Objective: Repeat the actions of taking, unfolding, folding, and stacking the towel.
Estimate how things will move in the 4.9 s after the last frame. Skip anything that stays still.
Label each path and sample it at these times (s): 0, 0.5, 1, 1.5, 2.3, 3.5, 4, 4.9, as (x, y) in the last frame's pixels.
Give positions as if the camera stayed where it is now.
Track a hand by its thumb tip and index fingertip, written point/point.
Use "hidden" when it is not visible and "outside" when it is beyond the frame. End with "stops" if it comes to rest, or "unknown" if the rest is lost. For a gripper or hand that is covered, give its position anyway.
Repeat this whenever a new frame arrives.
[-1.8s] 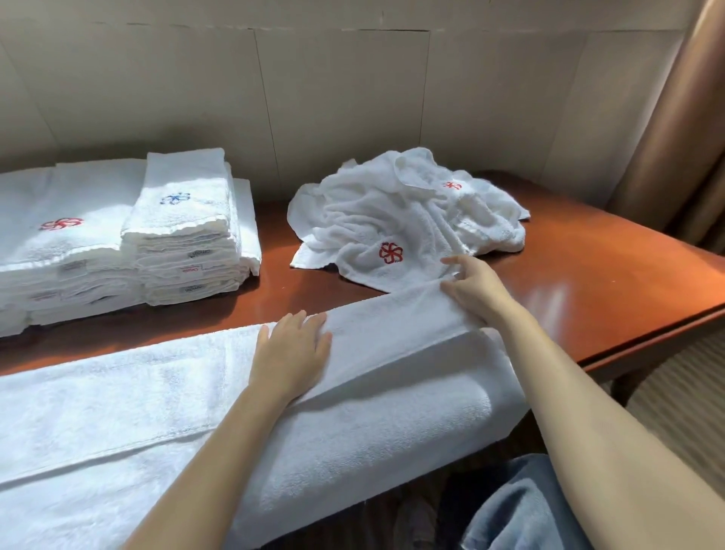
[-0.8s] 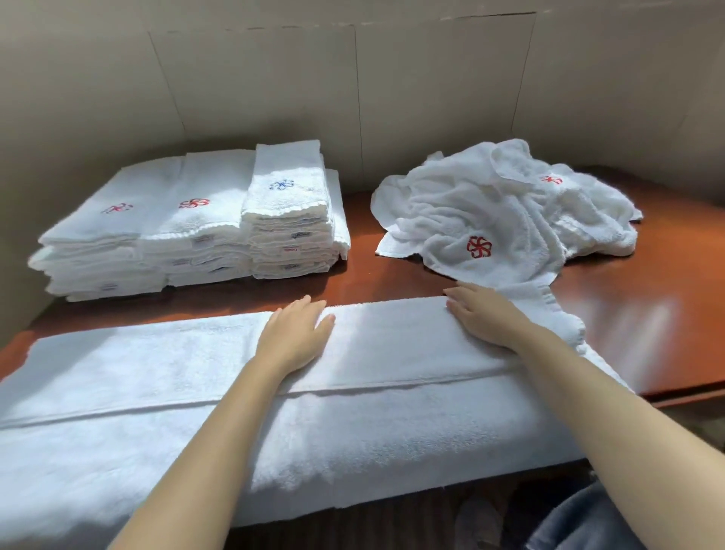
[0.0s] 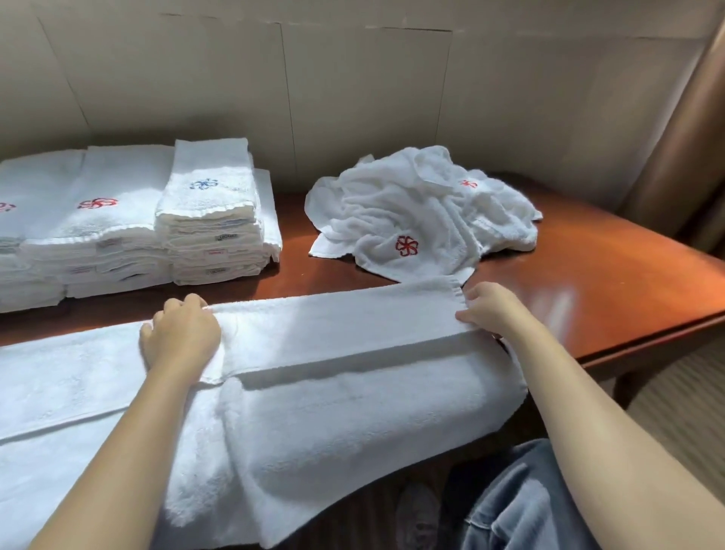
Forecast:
white towel with red flower logo: (232, 386) (232, 404) (240, 394) (227, 410) (177, 425) (190, 359) (190, 353) (206, 347)
left hand: (194, 309)/(197, 305) (198, 352)/(178, 320) outside outside (84, 481)/(105, 447) outside outside outside
right hand: (458, 315)/(473, 314) (308, 299)/(317, 282) (242, 334)/(235, 319) (205, 366)/(203, 347) (268, 501)/(178, 469) (167, 325)/(186, 333) (176, 312)/(187, 315) (214, 318)/(205, 299)

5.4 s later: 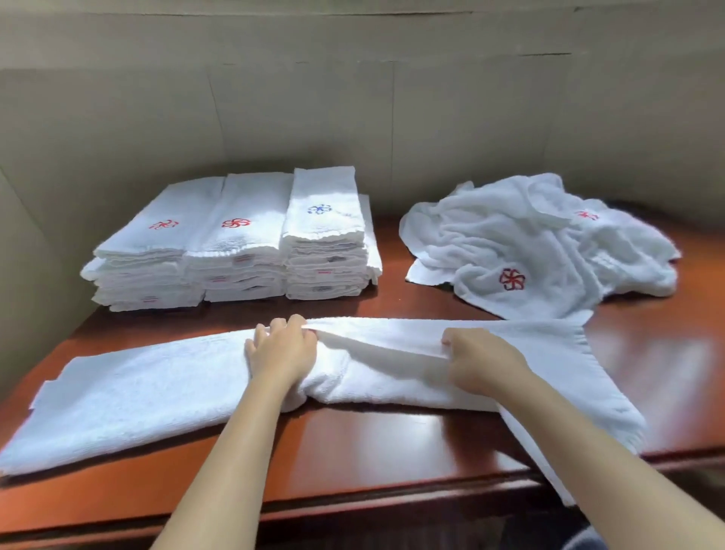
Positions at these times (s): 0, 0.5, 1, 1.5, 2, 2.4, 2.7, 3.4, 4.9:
white towel with red flower logo: (323, 363) (326, 362) (323, 362) (336, 359) (332, 363) (325, 364) (301, 366) (305, 375) (429, 358)
left hand: (298, 331)/(300, 325) (305, 327)/(302, 322) (305, 324)/(304, 322) (310, 326)/(307, 309) (306, 333)/(293, 311) (150, 358)/(112, 355) (74, 390)/outside (283, 308)/(284, 280) (338, 328)/(305, 309)
right hand: (453, 357)/(444, 348) (574, 310)/(567, 288) (453, 324)/(448, 321) (485, 315)/(475, 313) (358, 370)/(348, 342) (338, 364)/(332, 341) (294, 371)/(295, 349) (354, 278)/(321, 302) (515, 309)/(522, 311)

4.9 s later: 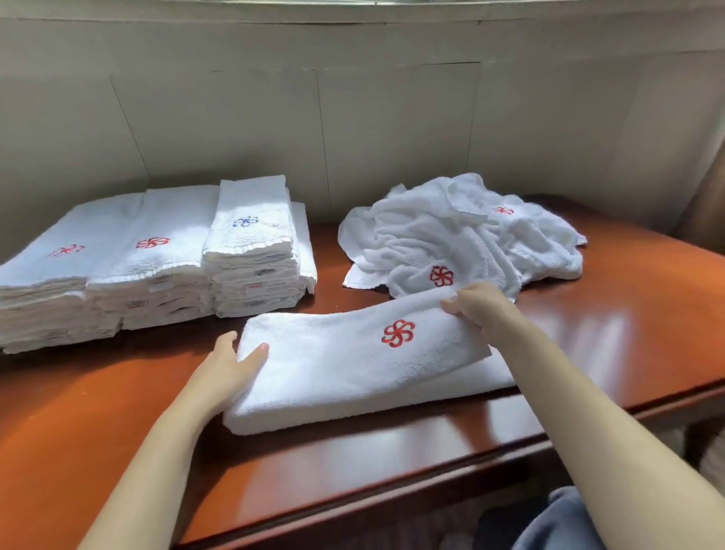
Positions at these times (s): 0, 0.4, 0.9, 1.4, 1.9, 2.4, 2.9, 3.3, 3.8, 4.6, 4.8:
white towel with red flower logo: (362, 363) (396, 362) (331, 364) (340, 361) (306, 365) (294, 401) (284, 432) (282, 422) (176, 381) outside outside
left hand: (266, 344)/(233, 328) (312, 359)/(288, 362) (227, 350)/(209, 363) (252, 359)/(225, 366) (168, 349)/(116, 344) (202, 367)/(170, 371) (222, 365)/(199, 330) (219, 342)/(204, 293) (55, 311)/(25, 230) outside outside
right hand: (440, 305)/(445, 307) (509, 323)/(518, 329) (439, 324)/(452, 323) (464, 330)/(461, 317) (380, 322)/(383, 305) (371, 403)/(395, 416) (338, 438)/(353, 428) (283, 333)/(304, 321) (157, 225)/(189, 219) outside outside

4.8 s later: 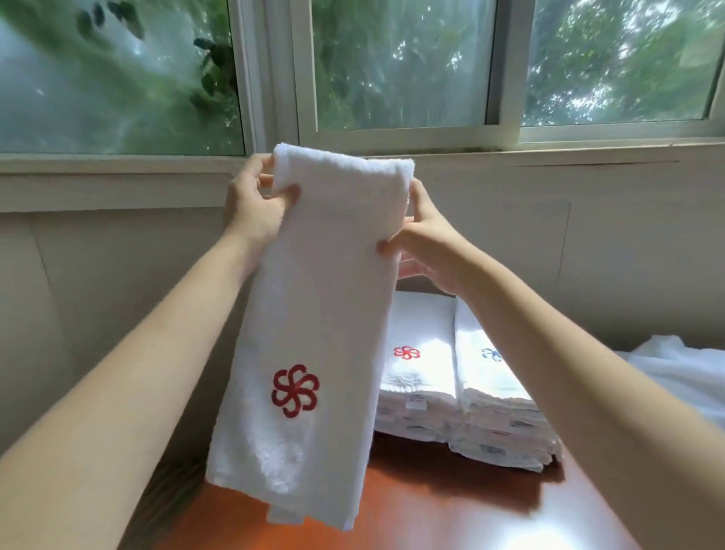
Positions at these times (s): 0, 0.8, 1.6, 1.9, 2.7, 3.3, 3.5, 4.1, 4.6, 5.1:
white towel with red flower logo: (319, 329) (340, 336) (345, 324) stops
white towel with red flower logo: (680, 374) (680, 374) (680, 374) (680, 374) (680, 374) outside outside outside outside outside
left hand: (299, 184)/(291, 165) (334, 296)/(336, 280) (309, 329)/(293, 337) (307, 380)/(271, 373) (674, 502)/(661, 481) outside outside (554, 528)/outside (462, 546)/(475, 496) outside/(580, 505)
right hand: (384, 249)/(378, 193) (382, 301)/(378, 279) (345, 341)/(361, 334) (362, 405)/(361, 388) outside outside outside outside outside/(651, 535) (625, 547)/(633, 525)

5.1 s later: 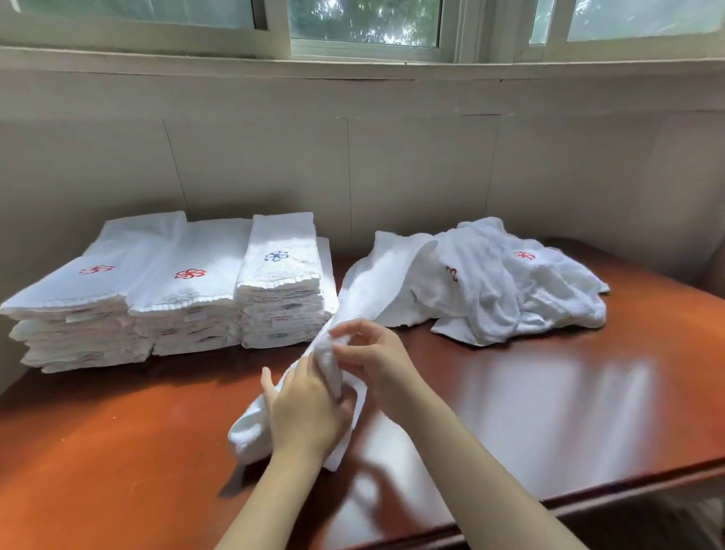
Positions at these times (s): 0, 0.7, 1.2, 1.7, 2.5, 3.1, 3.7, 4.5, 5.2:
white towel with red flower logo: (346, 335) (340, 381) (280, 371) (250, 303) (307, 329) (344, 461) (351, 463) (355, 457) (364, 436)
left hand: (343, 378)/(323, 347) (249, 500)/(248, 512) (70, 399)/(112, 369) outside outside (273, 416)/(238, 403) (246, 399)/(229, 378) (70, 428)/(33, 436) (59, 370)/(57, 361)
right hand: (329, 356)/(329, 338) (367, 403)/(349, 381) (367, 335)/(388, 334) (456, 293)/(443, 290) (500, 137)/(479, 137) (392, 376)/(398, 361) (448, 367)/(455, 349) (375, 343)/(378, 320) (411, 320)/(409, 312)

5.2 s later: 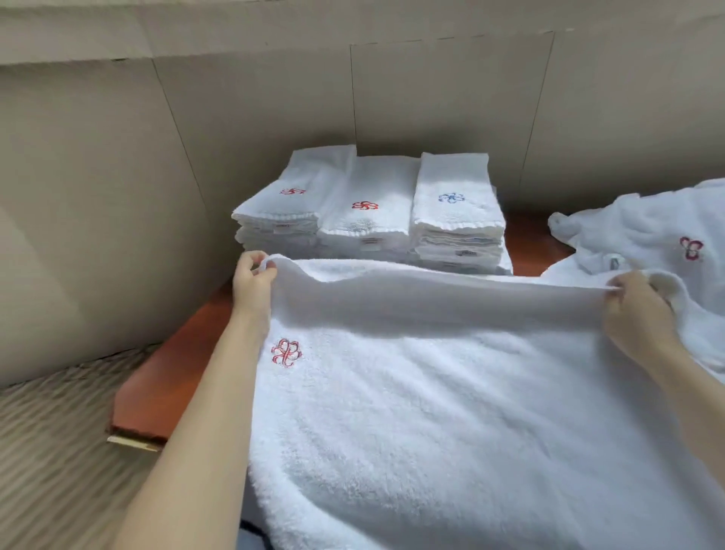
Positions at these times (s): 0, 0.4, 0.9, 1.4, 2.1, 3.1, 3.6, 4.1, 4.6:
white towel with red flower logo: (487, 403) (493, 420) (507, 433) (507, 442) (439, 417) (460, 419) (479, 417) (490, 419) (496, 420)
left hand: (271, 272)/(272, 264) (245, 318)/(260, 313) (239, 312)/(253, 301) (248, 334)/(242, 342) (242, 305)/(244, 322) (451, 335)/(444, 326) (557, 346)/(554, 334) (554, 349)/(553, 334) (552, 352)/(554, 337)
right hand: (616, 297)/(611, 287) (629, 300)/(634, 320) (685, 331)/(667, 336) (562, 355)/(558, 330) (405, 327)/(415, 305) (634, 353)/(645, 343) outside outside outside

